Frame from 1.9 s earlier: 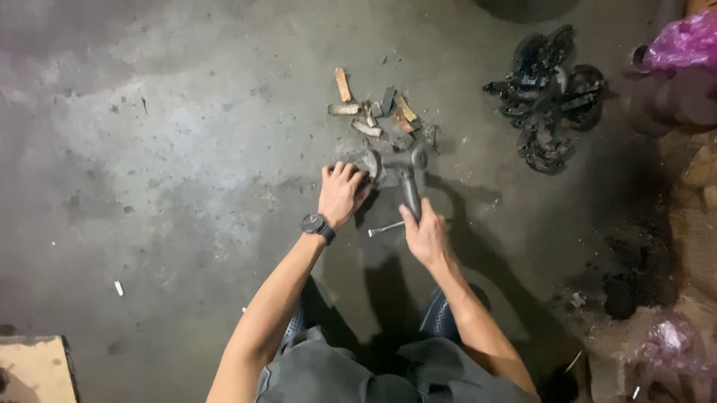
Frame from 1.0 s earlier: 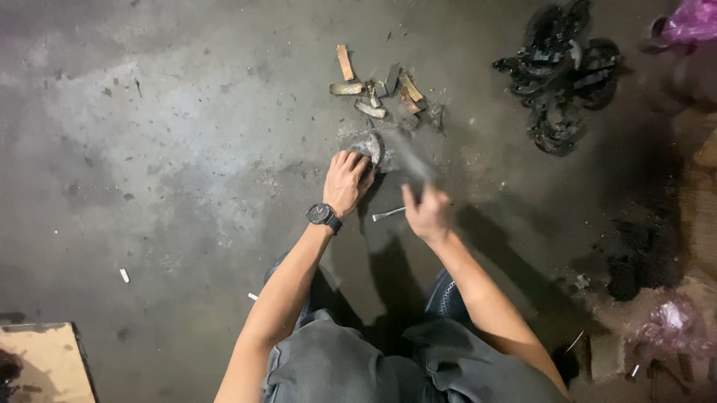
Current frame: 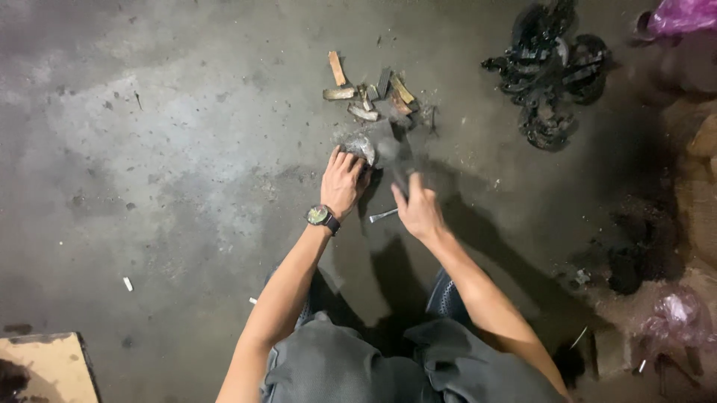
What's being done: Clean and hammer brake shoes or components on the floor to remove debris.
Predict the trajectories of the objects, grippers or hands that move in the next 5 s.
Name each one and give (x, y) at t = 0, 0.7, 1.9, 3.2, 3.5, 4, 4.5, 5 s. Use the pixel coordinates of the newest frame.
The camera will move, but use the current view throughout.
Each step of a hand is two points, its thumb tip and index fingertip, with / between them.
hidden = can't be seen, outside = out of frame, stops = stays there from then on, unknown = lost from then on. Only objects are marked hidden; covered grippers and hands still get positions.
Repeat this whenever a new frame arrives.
metal hammer: (397, 163) (430, 165) (380, 153) (448, 138) (442, 159) (471, 172) (465, 176) (474, 176)
dusty grey brake shoe: (360, 150) (355, 159) (354, 152) (356, 151) (361, 158) (400, 99) hidden hidden
left hand: (368, 175)/(363, 160) (347, 147)/(343, 146) (360, 160)/(354, 148) (358, 159)/(345, 152) (356, 170)/(349, 163) (410, 94)/(403, 101) (418, 140)/(413, 109) (365, 192)/(369, 133)
right hand: (395, 186)/(407, 178) (422, 191)/(429, 202) (388, 182)/(400, 182) (425, 162)/(439, 156) (434, 185)/(436, 189) (455, 194)/(454, 202) (453, 193)/(449, 203) (459, 191)/(459, 205)

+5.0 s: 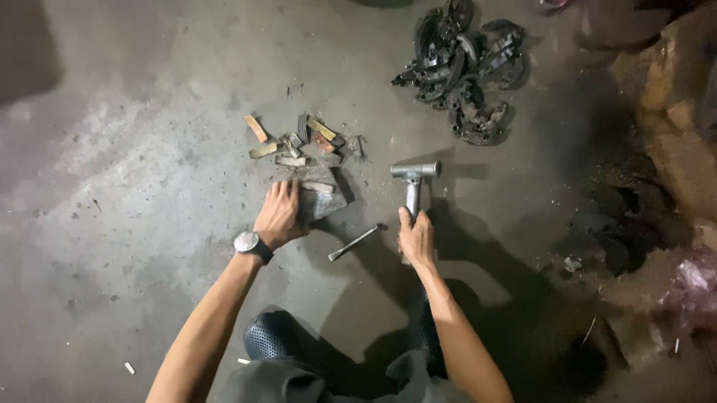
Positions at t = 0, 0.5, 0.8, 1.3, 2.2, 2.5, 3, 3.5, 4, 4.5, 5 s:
metal hammer: (413, 190) (410, 191) (413, 186) (406, 193) (391, 191) (333, 188) (321, 176) (323, 178) (334, 192) (330, 187) (321, 202)
dark curved brake shoe: hidden hidden hidden (414, 82) (311, 194) (316, 195) (319, 196) (320, 194) (320, 193) (317, 195) (315, 197)
pale brake lining strip: (317, 187) (310, 154) (314, 135) (323, 99) stops
left hand: (306, 234)/(293, 178) (311, 178)/(314, 159) (350, 129)/(356, 102) (403, 91)/(402, 86) (305, 208)/(297, 191) (307, 206)/(301, 191) stops
right hand: (401, 209)/(407, 223) (402, 211)/(408, 220) (403, 208)/(408, 219) (399, 214)/(405, 225) (384, 217)/(393, 222) (337, 220)/(352, 221) (325, 210)/(340, 207) (320, 214)/(334, 205) (323, 219)/(341, 206) (332, 219)/(345, 215) (321, 223)/(336, 215)

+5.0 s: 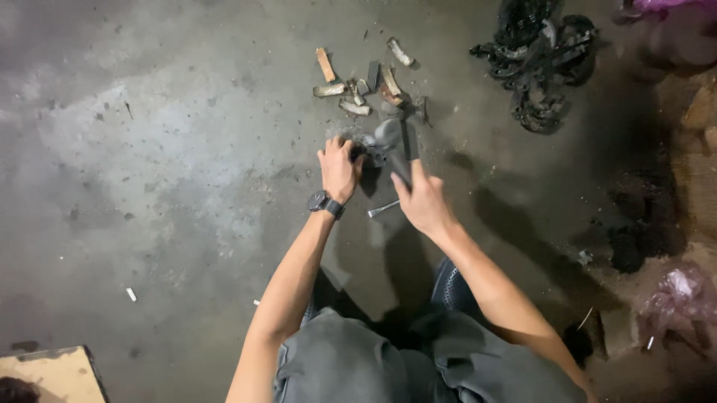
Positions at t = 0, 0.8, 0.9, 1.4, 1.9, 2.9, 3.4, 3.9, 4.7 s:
metal hammer: (395, 153) (464, 166) (461, 172) (453, 151) (464, 151) (429, 141) (407, 140) (408, 142) (465, 160)
dark curved brake shoe: (367, 152) (382, 137) (385, 80) hidden hidden hidden hidden hidden hidden
dark curved brake shoe: hidden hidden hidden (485, 49) (486, 52) (367, 138) (375, 142) (373, 141) (362, 160)
left hand: (362, 160)/(354, 149) (381, 128)/(374, 135) (402, 73)/(388, 85) (460, 70)/(466, 54) (471, 78)/(479, 63) (357, 150)/(357, 136) (367, 146)/(357, 138) (366, 149)/(356, 139) (354, 152)/(343, 157)
right hand: (393, 175)/(406, 170) (458, 177)/(450, 189) (453, 185)/(444, 195) (443, 174)/(440, 185) (452, 168)/(449, 178) (425, 169)/(430, 175) (409, 160)/(419, 165) (409, 163)/(421, 157) (451, 177)/(447, 187)

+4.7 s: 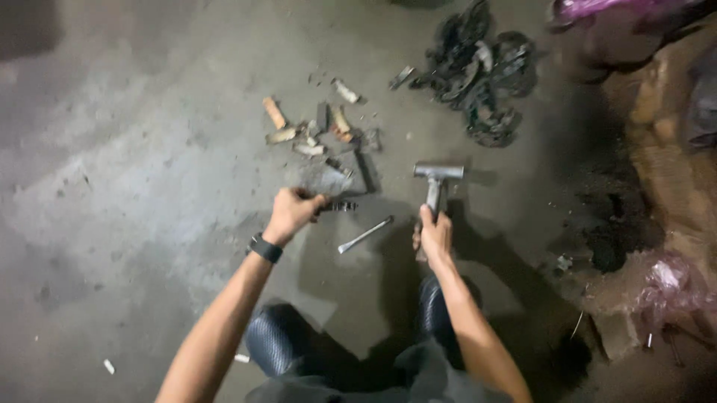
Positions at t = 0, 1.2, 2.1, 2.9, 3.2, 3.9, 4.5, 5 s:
metal hammer: (435, 190) (428, 190) (377, 193) (383, 177) (349, 170) (432, 186) (439, 191) (434, 196)
dark curved brake shoe: hidden (446, 84) (322, 204) (347, 182) (340, 183) (344, 189) hidden hidden
dark curved brake shoe: hidden hidden (441, 96) (441, 96) (441, 96) (441, 96) (441, 96) (454, 107)
left hand: (321, 196)/(312, 202) (432, 92)/(443, 73) (310, 189)/(316, 202) (339, 190)/(330, 184) (338, 190)/(327, 183) (340, 188)/(325, 185) (408, 79)/(397, 71) (431, 121)/(439, 103)
right hand: (423, 208)/(420, 218) (422, 210)/(426, 218) (381, 216)/(390, 220) (374, 208)/(386, 197) (362, 201)/(377, 198) (423, 209)/(427, 216) (430, 210)/(433, 220) (426, 215)/(426, 223)

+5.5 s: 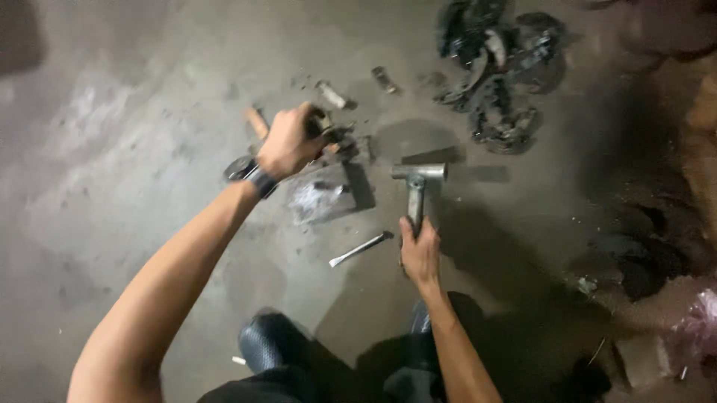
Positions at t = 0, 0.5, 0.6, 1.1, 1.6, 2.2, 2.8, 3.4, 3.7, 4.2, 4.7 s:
metal hammer: (417, 193) (354, 159) (353, 180) (316, 193) (338, 191) (329, 174) (407, 181) (426, 189) (425, 183) (424, 186) (338, 203)
dark curved brake shoe: (320, 127) (309, 188) (306, 185) (311, 179) (317, 182) (313, 179) (293, 197) (327, 85) hidden hidden hidden
dark curved brake shoe: hidden hidden hidden hidden hidden hidden (456, 79) (456, 79) (456, 79) (397, 120) (220, 186)
left hand: (322, 131)/(319, 112) (297, 202)/(297, 177) (302, 193)/(295, 173) (308, 188)/(297, 182) (313, 190)/(300, 181) (312, 189)/(297, 182) (300, 202)/(285, 195) (317, 69)/(334, 81) (393, 117)/(402, 98) (391, 134)/(381, 120) (249, 180)/(249, 181)
right hand: (403, 220)/(407, 230) (351, 194)/(361, 192) (353, 213)/(370, 212) (312, 219)/(329, 201) (339, 217)/(351, 212) (333, 207)/(350, 202) (396, 206)/(402, 216) (406, 211)/(408, 222) (411, 207)/(417, 212) (409, 210)/(416, 216) (347, 225)/(358, 223)

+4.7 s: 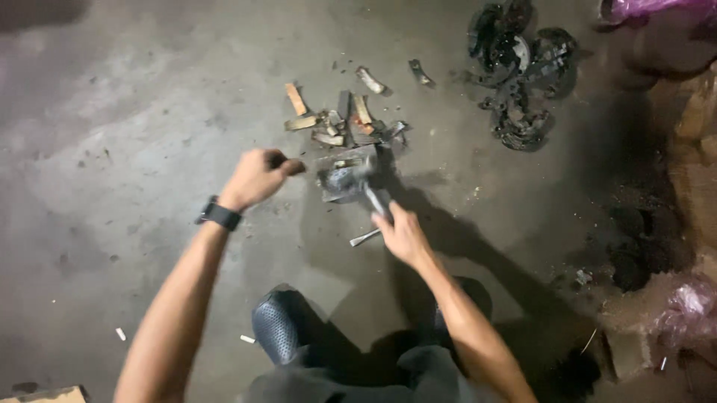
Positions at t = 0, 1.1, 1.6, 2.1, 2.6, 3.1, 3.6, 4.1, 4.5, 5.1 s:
metal hammer: (370, 193) (361, 185) (363, 178) (420, 161) (439, 183) (450, 175) (449, 165) (443, 169) (461, 164) (464, 165)
dark curved brake shoe: (276, 161) (341, 170) (338, 168) (330, 175) (364, 3) hidden hidden hidden hidden hidden
dark curved brake shoe: hidden hidden hidden hidden hidden (483, 74) (475, 95) outside hidden hidden
dark curved brake shoe: hidden hidden hidden hidden hidden hidden hidden hidden (481, 66) (464, 66)
left hand: (296, 161)/(291, 163) (337, 176)/(330, 167) (339, 177)/(330, 168) (337, 185)/(324, 177) (361, 10)/(363, 10) (449, 94)/(464, 74) (467, 118)/(462, 100) outside (450, 71)/(446, 65) (446, 65)/(437, 69)
right hand: (379, 213)/(386, 213) (366, 197)/(379, 188) (376, 196)/(389, 191) (409, 194)/(421, 199) (431, 202)/(435, 209) (436, 196)/(438, 205) (439, 187)/(437, 195) (431, 191)/(430, 203) (446, 187)/(446, 197) (451, 185)/(456, 195)

